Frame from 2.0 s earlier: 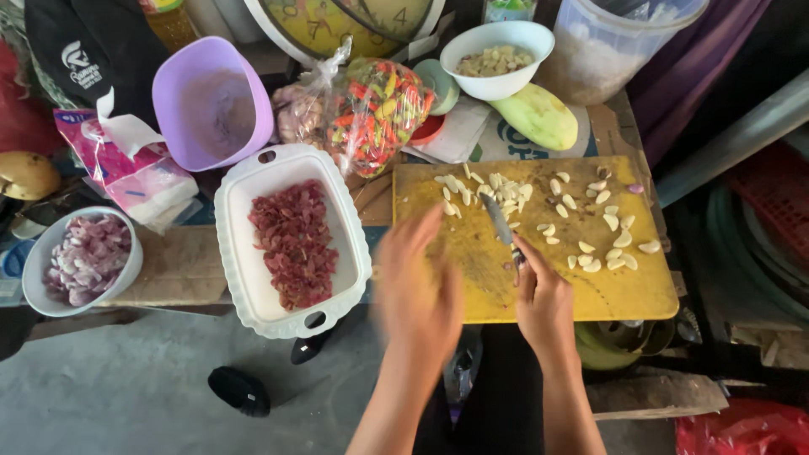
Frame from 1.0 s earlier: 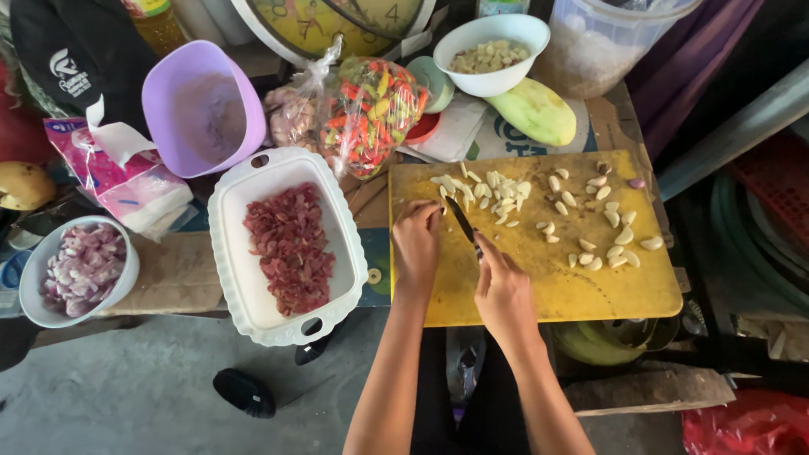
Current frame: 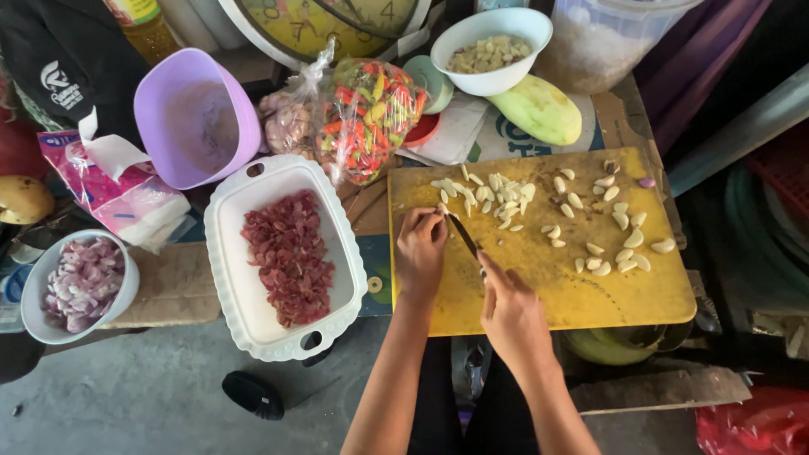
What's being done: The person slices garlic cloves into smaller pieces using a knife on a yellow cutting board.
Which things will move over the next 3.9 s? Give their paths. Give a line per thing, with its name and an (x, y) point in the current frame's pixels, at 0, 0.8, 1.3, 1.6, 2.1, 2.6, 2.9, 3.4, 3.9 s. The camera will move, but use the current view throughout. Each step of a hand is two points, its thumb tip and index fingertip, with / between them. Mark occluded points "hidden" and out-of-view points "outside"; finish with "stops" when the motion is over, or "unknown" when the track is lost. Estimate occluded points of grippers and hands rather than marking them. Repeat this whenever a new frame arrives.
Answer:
small kitchen knife: (471, 248) (468, 245) (465, 233) (464, 238) (468, 238) (466, 232) (464, 231) (479, 243) (470, 232)
right hand: (492, 283)/(481, 250) (484, 276)/(476, 247) (482, 261)/(475, 233) (480, 261)/(470, 235) (487, 261)/(478, 234) (487, 260)/(477, 232) (481, 256)/(471, 232) (502, 269)/(491, 240) (490, 257)/(479, 231)

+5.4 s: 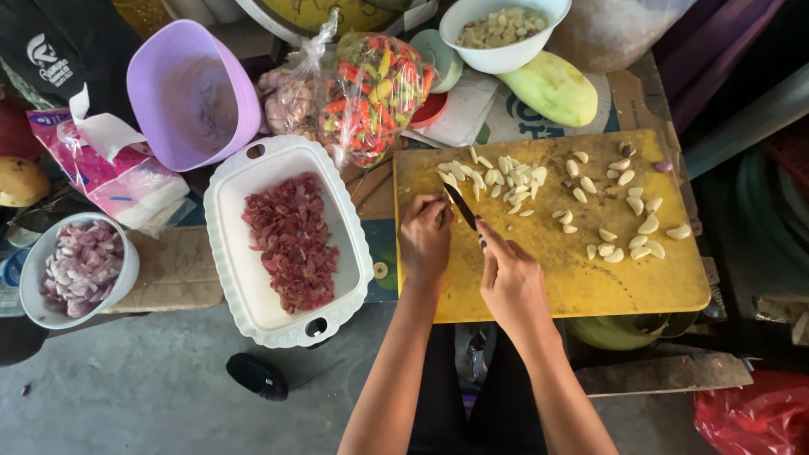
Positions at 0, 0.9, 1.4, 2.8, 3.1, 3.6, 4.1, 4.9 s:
small kitchen knife: (470, 220) (465, 217) (476, 223) (481, 224) (480, 223) (484, 231) (480, 223) (625, 240)
left hand: (446, 209)/(446, 200) (446, 208)/(445, 199) (447, 207)/(446, 201) (445, 206)/(445, 203) (446, 207)/(445, 202) (447, 205)/(446, 203) (448, 207)/(446, 203) (546, 189)/(562, 173)
right hand: (490, 248)/(481, 217) (483, 246)/(475, 218) (498, 254)/(487, 222) (502, 251)/(492, 222) (502, 245)/(490, 220) (507, 250)/(493, 227) (503, 244)/(490, 221) (638, 281)/(641, 251)

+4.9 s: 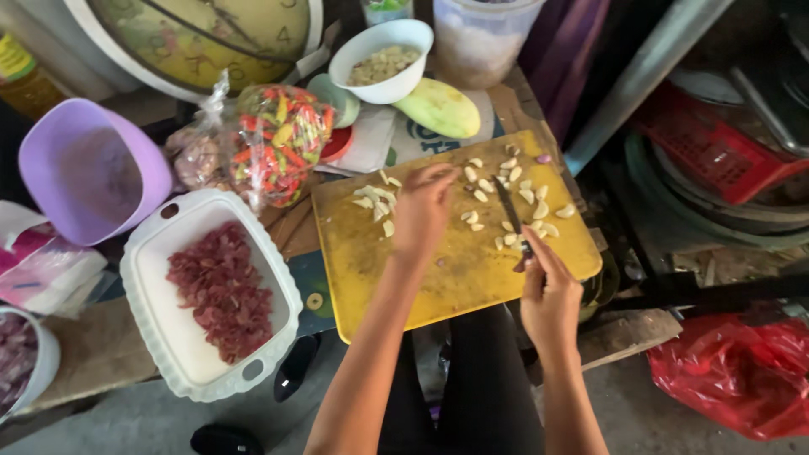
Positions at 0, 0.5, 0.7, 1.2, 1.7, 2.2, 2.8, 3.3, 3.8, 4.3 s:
small kitchen knife: (514, 221) (584, 221) (568, 219) (435, 230) (380, 250) (381, 244) (371, 238) (391, 238) (378, 227) (389, 238)
peeled garlic clove: hidden (545, 228) (485, 228) (354, 227) (349, 231) (355, 232) (355, 230) (357, 215) stops
left hand: (445, 190)/(455, 174) (552, 239)/(545, 217) (524, 222)/(526, 217) (356, 223)/(349, 218) (349, 240)/(345, 234) (350, 236)/(347, 225) (353, 234)/(351, 227) (353, 219)/(350, 214) stops
right hand: (533, 254)/(529, 227) (598, 257)/(598, 230) (584, 256)/(583, 227) (461, 262)/(451, 234) (404, 270)/(391, 250) (404, 269)/(391, 245) (394, 258)/(381, 239) (416, 265)/(402, 242) (398, 246)/(387, 227) (415, 254)/(397, 234)

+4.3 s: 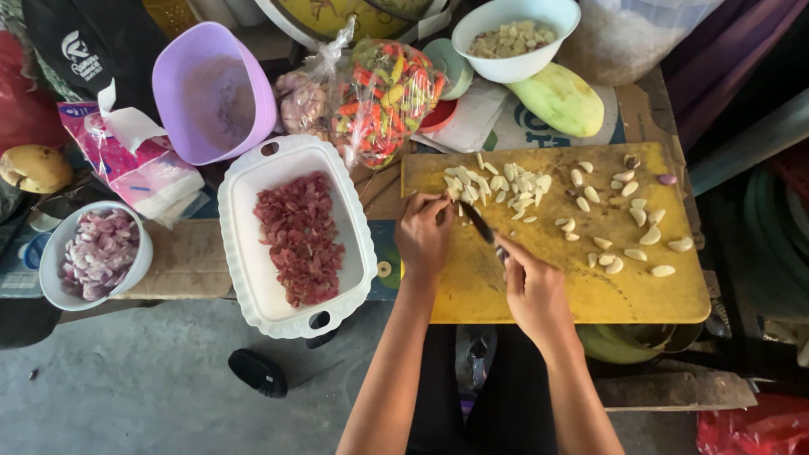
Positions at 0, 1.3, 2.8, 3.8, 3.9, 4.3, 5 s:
small kitchen knife: (487, 234) (482, 221) stops
right hand: (510, 258)/(496, 232) (504, 244)/(492, 221) stops

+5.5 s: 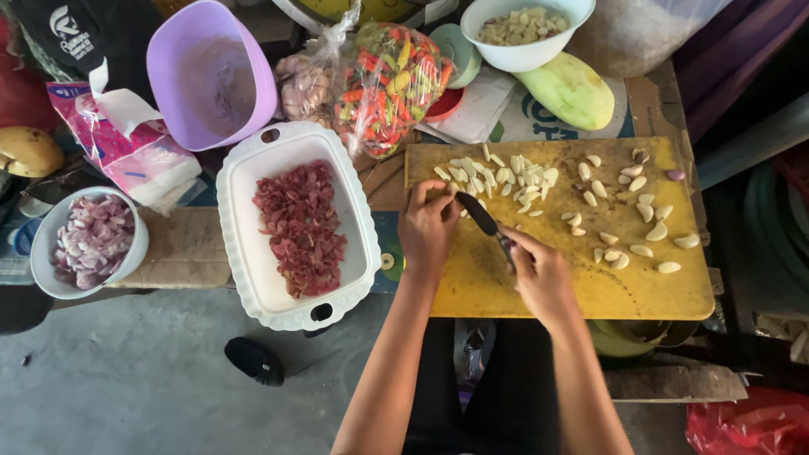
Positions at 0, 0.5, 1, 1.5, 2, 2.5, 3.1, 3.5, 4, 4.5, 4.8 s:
small kitchen knife: (489, 226) (486, 213) (485, 212) (489, 227) (483, 214) (488, 229) (624, 225) (673, 227) (662, 226) (514, 219) (499, 230)
peeled garlic clove: (583, 172) (583, 172) (583, 172) (583, 172) (583, 172) (583, 172) (583, 172) (587, 166) (592, 159) (469, 195) (439, 206)
left hand: (450, 198)/(451, 192) (450, 202)/(450, 194) (450, 201)/(450, 194) (449, 200)/(450, 194) (449, 200)/(450, 196) (450, 198)/(451, 191) (540, 199)/(552, 184) (595, 165)/(599, 162) (570, 165)/(581, 163) (464, 201)/(462, 188) (438, 209)/(434, 196)
right hand: (511, 249)/(500, 230) (510, 234)/(497, 213) (508, 231)/(496, 211) (514, 247)/(499, 226) (503, 237)/(490, 216) (516, 256)/(501, 232) (642, 258)/(637, 229) (689, 265)/(687, 233) (678, 261)/(676, 233) (540, 262)/(533, 234) (519, 266)/(504, 231)

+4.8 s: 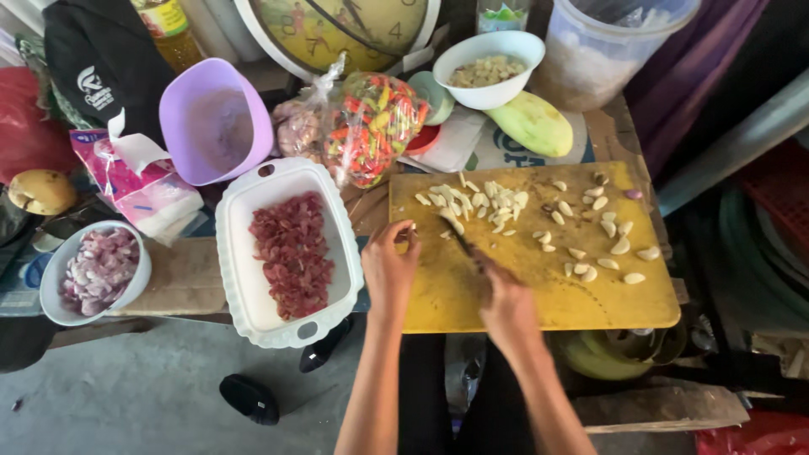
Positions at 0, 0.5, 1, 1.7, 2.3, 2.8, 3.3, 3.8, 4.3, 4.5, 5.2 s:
small kitchen knife: (468, 249) (429, 218) (469, 254) (468, 230) (457, 221) (462, 222) (460, 220) (459, 221) (461, 228) (473, 243) (462, 226)
peeled garlic clove: (411, 229) (404, 226) (402, 220) (439, 207) stops
left hand: (412, 232)/(408, 221) (408, 230)/(399, 220) (404, 227)/(398, 210) (429, 210)/(431, 196) (435, 217)/(436, 212) stops
right hand: (489, 282)/(472, 249) (448, 256)/(433, 223) (488, 293)/(478, 262) (483, 257)/(477, 233) (472, 248)/(467, 223) (479, 246)/(472, 222) (476, 246)/(469, 223) (476, 248)/(470, 223) (477, 249)/(468, 226) (493, 270)/(480, 248) (480, 249)/(472, 225)

